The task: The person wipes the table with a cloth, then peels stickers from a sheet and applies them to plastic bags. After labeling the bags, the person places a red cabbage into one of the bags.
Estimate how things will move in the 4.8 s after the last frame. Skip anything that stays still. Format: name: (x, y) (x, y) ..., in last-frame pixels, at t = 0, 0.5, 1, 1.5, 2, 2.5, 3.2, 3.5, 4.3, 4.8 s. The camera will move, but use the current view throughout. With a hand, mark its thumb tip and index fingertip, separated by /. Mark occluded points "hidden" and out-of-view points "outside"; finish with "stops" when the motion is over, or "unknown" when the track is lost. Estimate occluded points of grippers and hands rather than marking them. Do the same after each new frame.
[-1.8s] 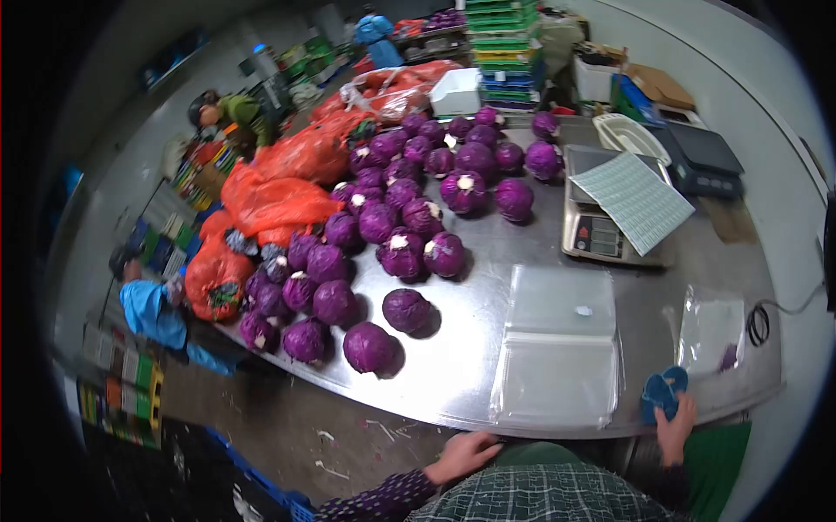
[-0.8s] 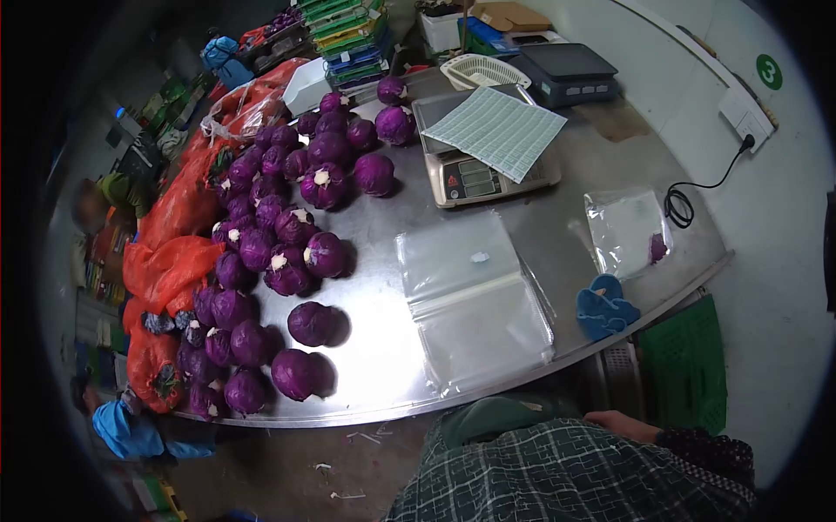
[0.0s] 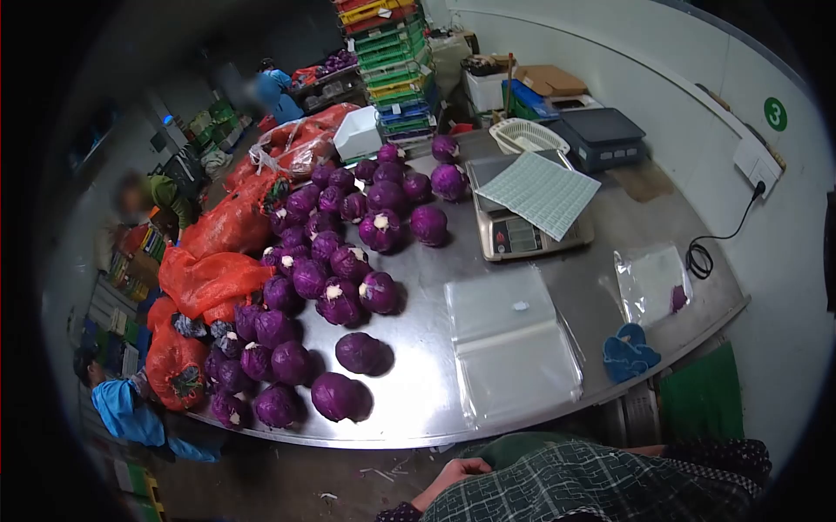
sheet of green and white stickers: (539, 192) (539, 192) (539, 192) (539, 192) (539, 192) (539, 192) (539, 192) (539, 192) (532, 301) (366, 405)
left hand: (488, 477)/(491, 477) (469, 477)/(471, 470) outside outside outside outside (527, 386)/(524, 367) (532, 392)/(528, 369) (480, 307)/(483, 303) (324, 418)/(330, 398)
right hand: (591, 461)/(585, 460) (572, 433)/(571, 431) (561, 425)/(563, 423) (562, 424)/(567, 423) (566, 431)/(572, 430) (580, 448)/(588, 447) (620, 364)/(626, 354) (622, 365)/(629, 354) (548, 357)/(538, 344) (540, 343)/(539, 334)

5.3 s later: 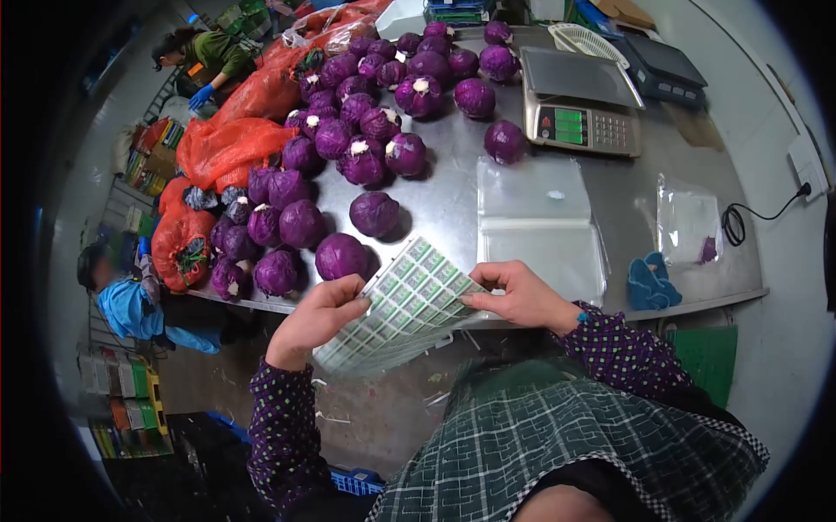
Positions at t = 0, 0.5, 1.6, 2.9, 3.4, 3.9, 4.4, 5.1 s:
sheet of green and white stickers: (398, 309) (454, 323) (397, 314) (386, 291) (406, 299) (508, 302) (478, 321) (494, 336)
small green sticker: hidden hidden hidden hidden hidden hidden (492, 291) (501, 312)
left hand: (374, 306)/(371, 309) (440, 289)/(440, 299) (339, 344)/(339, 319) (411, 414)/(412, 406) (434, 425)/(434, 417) (447, 306)/(437, 282) (474, 298)/(473, 294) (489, 311)/(495, 321)
right hand: (465, 302)/(464, 298) (497, 303)/(496, 301) (471, 303)/(445, 275) (448, 268)/(438, 257) (442, 294)/(436, 287) (481, 298)/(470, 277) (499, 296)/(490, 273) (507, 322)/(506, 308)

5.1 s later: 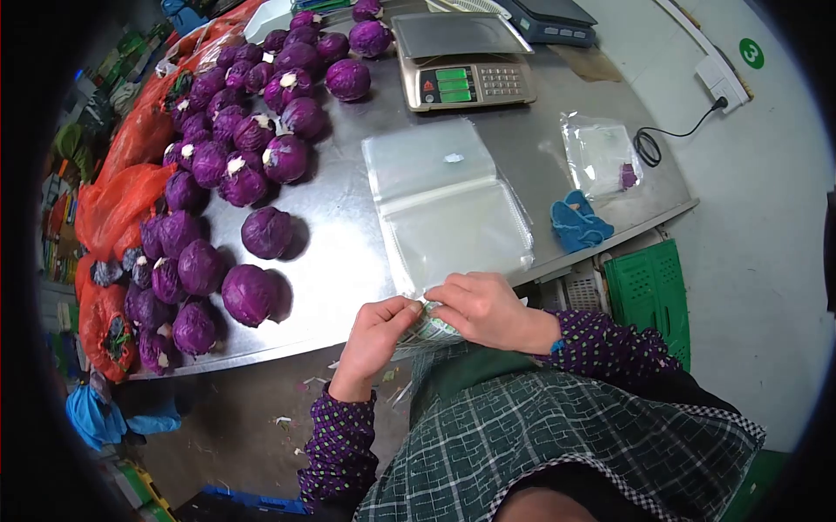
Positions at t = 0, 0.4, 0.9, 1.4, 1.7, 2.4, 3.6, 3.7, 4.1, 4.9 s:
sheet of green and white stickers: (430, 326) (447, 311) (450, 286) (458, 285) (454, 287) (443, 287) (456, 276) (458, 275) (450, 280) (458, 281)
small green sticker: (428, 305) (484, 234) (468, 215) hidden hidden hidden hidden hidden hidden hidden
small green sticker: hidden hidden hidden hidden hidden hidden hidden hidden (465, 256) (465, 218)
left hand: (415, 307)/(425, 316) (421, 287)/(420, 299) (440, 269)/(440, 261) (448, 263)/(446, 271) (450, 259)/(447, 269) (446, 260)/(443, 273) (451, 254)/(449, 265) (449, 250)/(448, 262) (448, 247)/(445, 264) (449, 261)/(444, 273)
right hand: (439, 314)/(433, 300) (481, 239)/(480, 235) (477, 239)/(482, 227) (550, 182)/(555, 182) (576, 238)/(583, 229) (462, 271)/(460, 257) (477, 194)/(480, 193) (476, 211)/(479, 205) (473, 263)/(471, 252) (473, 238)/(477, 224)

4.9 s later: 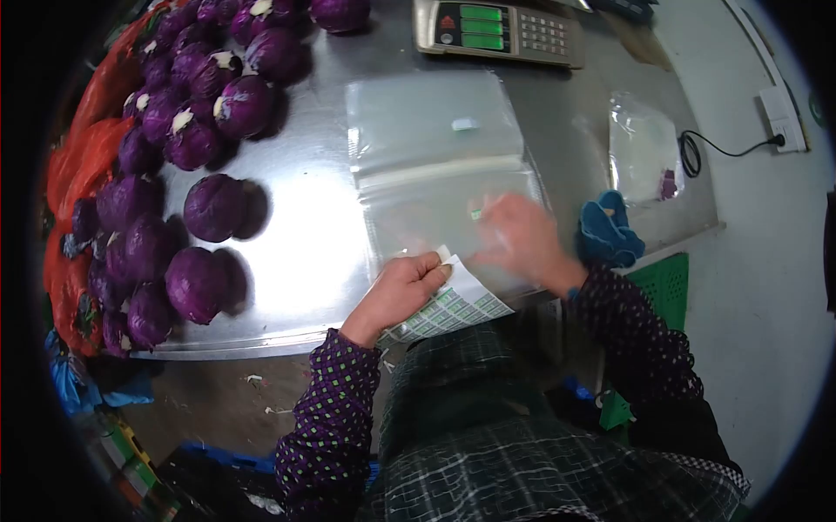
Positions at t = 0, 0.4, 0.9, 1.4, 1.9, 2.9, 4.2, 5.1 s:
sheet of green and white stickers: (453, 303) (443, 295) (443, 296) (479, 297) (452, 310) (439, 320) (463, 303) (426, 294)
small green sticker: hidden hidden (478, 275) (480, 217) (480, 209) (479, 213) (482, 212) hidden
clear plastic bag: hidden hidden (448, 217) (448, 217) (448, 217) (448, 217) (457, 232) (440, 124)
left hand: (446, 275)/(437, 287) (440, 255)/(435, 269) (442, 244)/(433, 257) (442, 255)/(434, 267) (452, 272)/(438, 277) (438, 266)/(423, 278) (451, 282)/(436, 299) (418, 241)/(410, 265)
right hand: (481, 242)/(490, 223) (511, 150)/(519, 151) (486, 283)/(484, 268) (490, 225)/(493, 216) (482, 215)/(501, 208) (487, 209)/(506, 207) (491, 247)/(496, 235) (476, 292)/(473, 269)

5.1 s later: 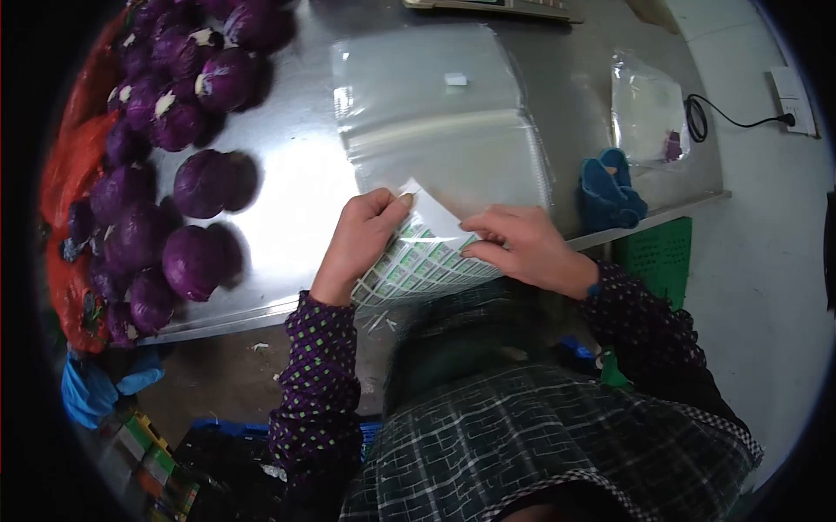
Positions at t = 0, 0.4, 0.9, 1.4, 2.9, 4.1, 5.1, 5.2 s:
sheet of green and white stickers: (418, 254) (415, 265) (441, 271) (422, 277) (447, 258) (431, 259) (447, 268) (444, 271)
small green sticker: (464, 239) (459, 260) (475, 165) hidden hidden hidden hidden hidden
left hand: (408, 200)/(401, 224) (412, 217)/(402, 238) (441, 231)/(425, 244) (434, 235)/(418, 244) (436, 195)/(426, 215) (418, 209)/(407, 228) (445, 238)/(427, 247) (444, 241)/(426, 248)
right hand: (469, 252)/(465, 228) (470, 274)/(474, 255) (480, 167)/(493, 162) (474, 225)/(475, 204) (509, 262)/(508, 251) (496, 199)/(503, 186) (494, 171)/(508, 160) (493, 186)/(507, 169)

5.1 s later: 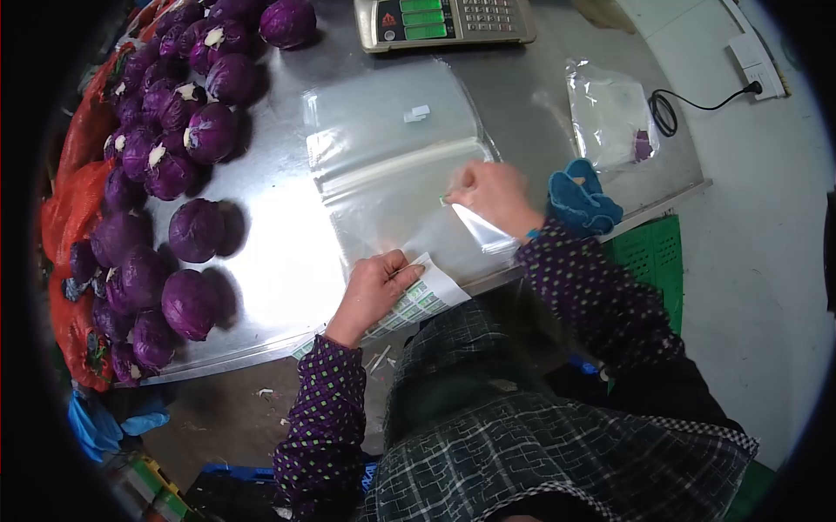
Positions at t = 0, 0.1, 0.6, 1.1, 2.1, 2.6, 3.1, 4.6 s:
sheet of green and white stickers: (421, 295) (420, 298) (405, 296) (406, 286) (367, 295) (403, 296) (373, 303) (368, 329)
small green sticker: (445, 200) (448, 201) (433, 217) hidden hidden hidden hidden hidden
small green sticker: hidden hidden hidden hidden (444, 295) (439, 201) hidden hidden
clear plastic bag: (415, 215) (415, 215) (405, 216) (381, 122) (388, 119) hidden hidden hidden
left hand: (416, 267)/(400, 277) (415, 269)/(400, 279) (406, 261)/(399, 265) (400, 245)/(392, 261) (343, 230)/(334, 246) (413, 269)/(398, 279) (345, 238)/(342, 254) (400, 303)/(402, 304)
right hand: (458, 198)/(470, 185) (459, 213)/(470, 194) (436, 219)/(450, 222) (446, 148)/(457, 155) (454, 284)/(454, 277) (450, 226)/(456, 203) (439, 226)/(444, 213) (430, 317)/(435, 303)

